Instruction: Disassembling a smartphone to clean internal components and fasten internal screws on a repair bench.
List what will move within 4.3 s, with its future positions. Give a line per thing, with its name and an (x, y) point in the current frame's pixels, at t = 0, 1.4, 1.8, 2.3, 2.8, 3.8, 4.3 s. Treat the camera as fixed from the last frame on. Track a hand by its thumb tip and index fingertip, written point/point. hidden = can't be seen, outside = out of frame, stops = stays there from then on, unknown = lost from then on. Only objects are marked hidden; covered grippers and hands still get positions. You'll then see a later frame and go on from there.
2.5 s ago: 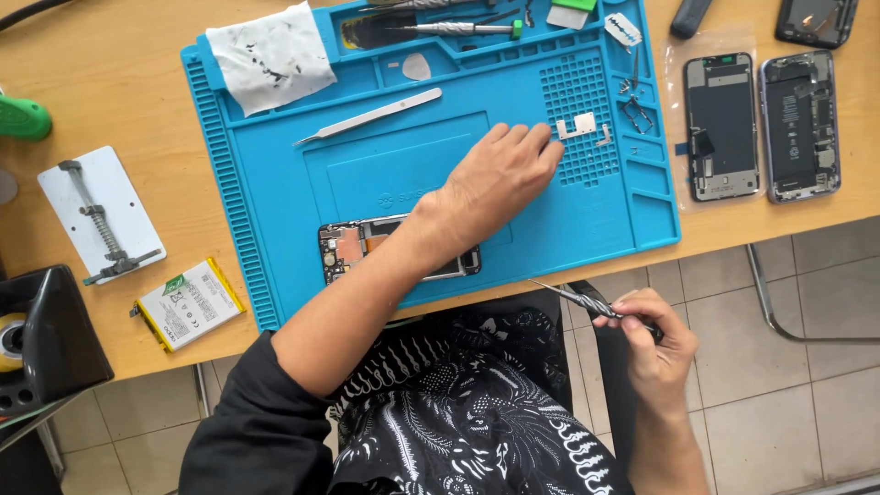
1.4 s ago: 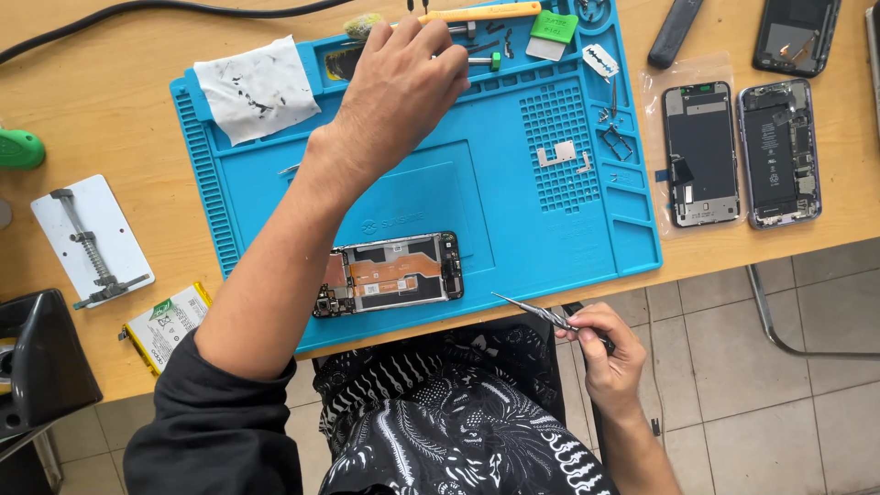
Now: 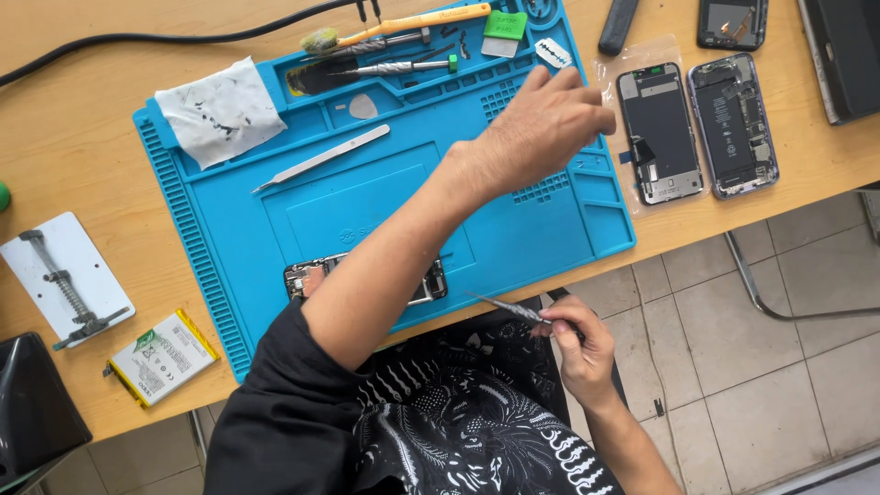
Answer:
opened smartphone with orange flex cable: (360, 282) (366, 285) (368, 285) (366, 286) (357, 288) (413, 388) (406, 385)
spiral-grip screwdriver with black cap: (527, 313) (305, 260) stops
small black speaker module: (436, 279) (429, 278) (432, 280) (398, 249) (358, 213) stops
left hand: (585, 122)/(598, 132) (365, 331)/(319, 257) (362, 333)/(318, 258) (362, 329)/(315, 258) (363, 344)/(294, 282) (345, 368)/(372, 380) (345, 375)/(366, 371)
right hand: (559, 320)/(544, 314) (434, 259)/(428, 257) (443, 247)/(421, 262) (436, 239)/(434, 237) (458, 245)/(430, 169) (418, 428)/(381, 370) (405, 425)/(395, 414)

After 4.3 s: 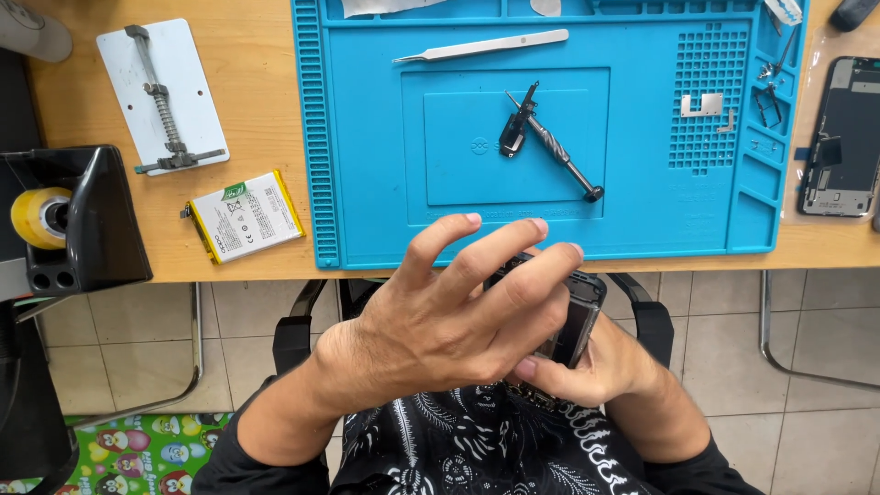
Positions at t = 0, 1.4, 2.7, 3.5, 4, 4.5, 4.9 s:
opened smartphone with orange flex cable: (557, 323) (558, 323) (565, 333) (539, 338) (532, 332) (543, 346) (541, 358)
left hand: (546, 290)/(546, 295) (528, 323)/(550, 290) (532, 356)/(550, 313) (515, 347)/(499, 262) (534, 349)/(529, 293) (541, 360)/(537, 319) (541, 368)/(542, 336)
right hand: (521, 364)/(503, 350) (544, 361)/(522, 248) (555, 375)/(519, 270) (533, 369)/(488, 282) (524, 352)/(502, 333) (536, 365)/(534, 338) (532, 375)/(517, 356)

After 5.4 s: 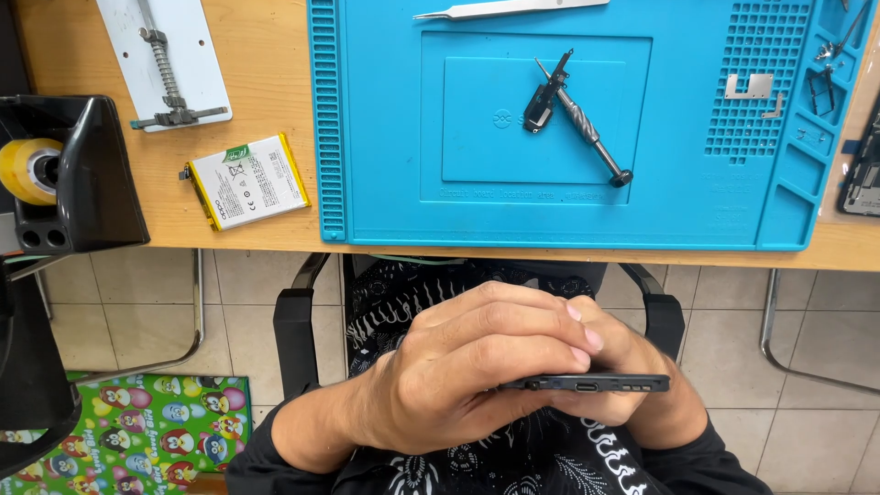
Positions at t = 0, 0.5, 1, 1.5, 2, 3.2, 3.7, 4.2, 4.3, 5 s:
opened smartphone with orange flex cable: (584, 384) (569, 369) (404, 260) (409, 293) (428, 282) (460, 265) (423, 284) (473, 292) (495, 307) (502, 361)
yellow toothbrush: hidden hidden outside outside (575, 217) (544, 211) outside outside stops
left hand: (569, 383)/(577, 350) (554, 375)/(568, 335) (361, 250)/(364, 209) (405, 276)/(412, 224) (460, 275)/(484, 216) (495, 260)/(502, 192) (436, 260)/(449, 205) (496, 302)/(515, 248) (507, 322)/(539, 279) (512, 375)/(533, 339)
right hand: (548, 387)/(562, 326) (548, 382)/(537, 336) (559, 178)/(542, 113) outside (635, 180)/(616, 144) (584, 186)/(571, 167) outside (520, 311)/(521, 248) (510, 306)/(531, 295) (513, 336)/(527, 322)

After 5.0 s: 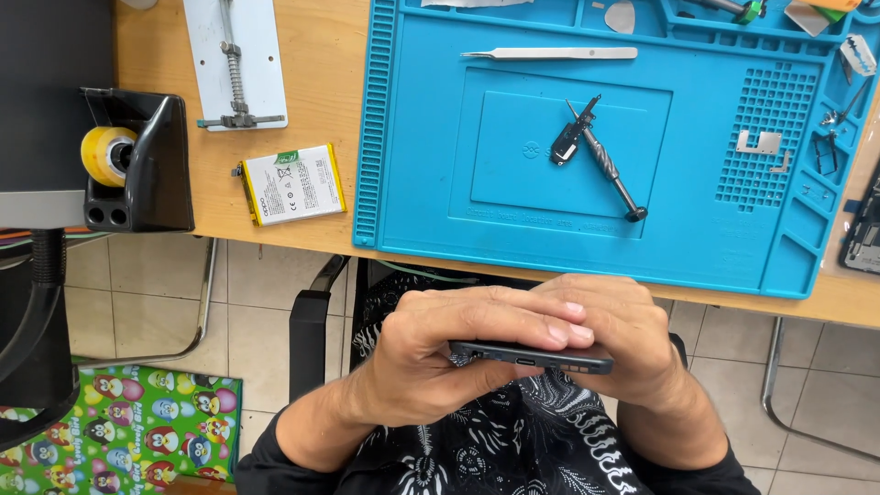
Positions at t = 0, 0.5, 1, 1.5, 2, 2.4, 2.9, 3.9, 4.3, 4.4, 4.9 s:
opened smartphone with orange flex cable: (531, 357) (522, 352) (545, 263) (482, 226) (475, 212) (480, 205) stops
small black speaker module: (572, 135) (572, 135) (572, 135) (572, 135) (585, 124) (564, 208) (576, 218) (554, 213) stops
left hand: (540, 369)/(563, 337) (537, 359)/(549, 336) (532, 304)/(506, 185) (464, 277)/(449, 183) (460, 257)/(482, 164) (551, 219)/(557, 165) (549, 224)/(544, 210) (542, 241)/(555, 199) stops
right hand: (537, 341)/(548, 331) (528, 341)/(542, 327) (539, 271)/(544, 259) (622, 229)/(610, 185) (579, 135)/(588, 124) (557, 224)/(585, 157) (630, 213)/(626, 178) (579, 194)/(570, 186) (587, 223)/(580, 210) (584, 232)/(575, 221) (574, 242)/(554, 233)

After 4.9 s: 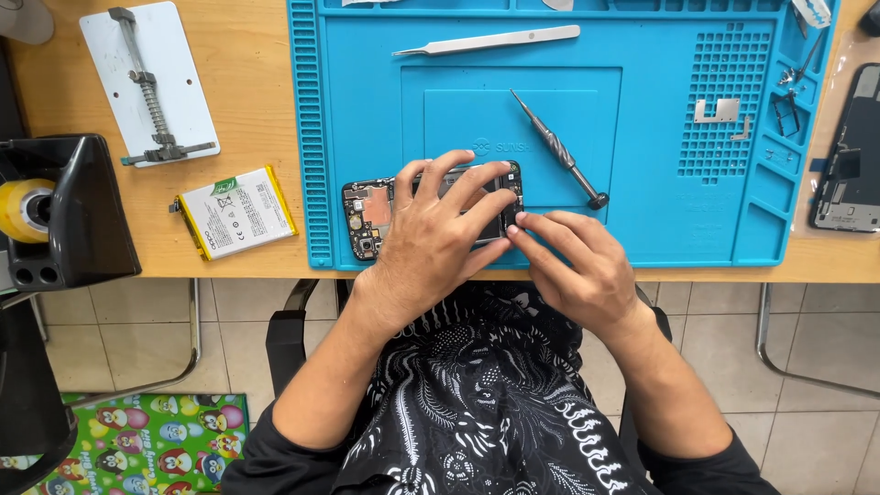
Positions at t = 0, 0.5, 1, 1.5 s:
right hand: (532, 239)/(510, 233) (530, 250)/(506, 233) (541, 246)/(511, 230) (536, 233)/(521, 217)

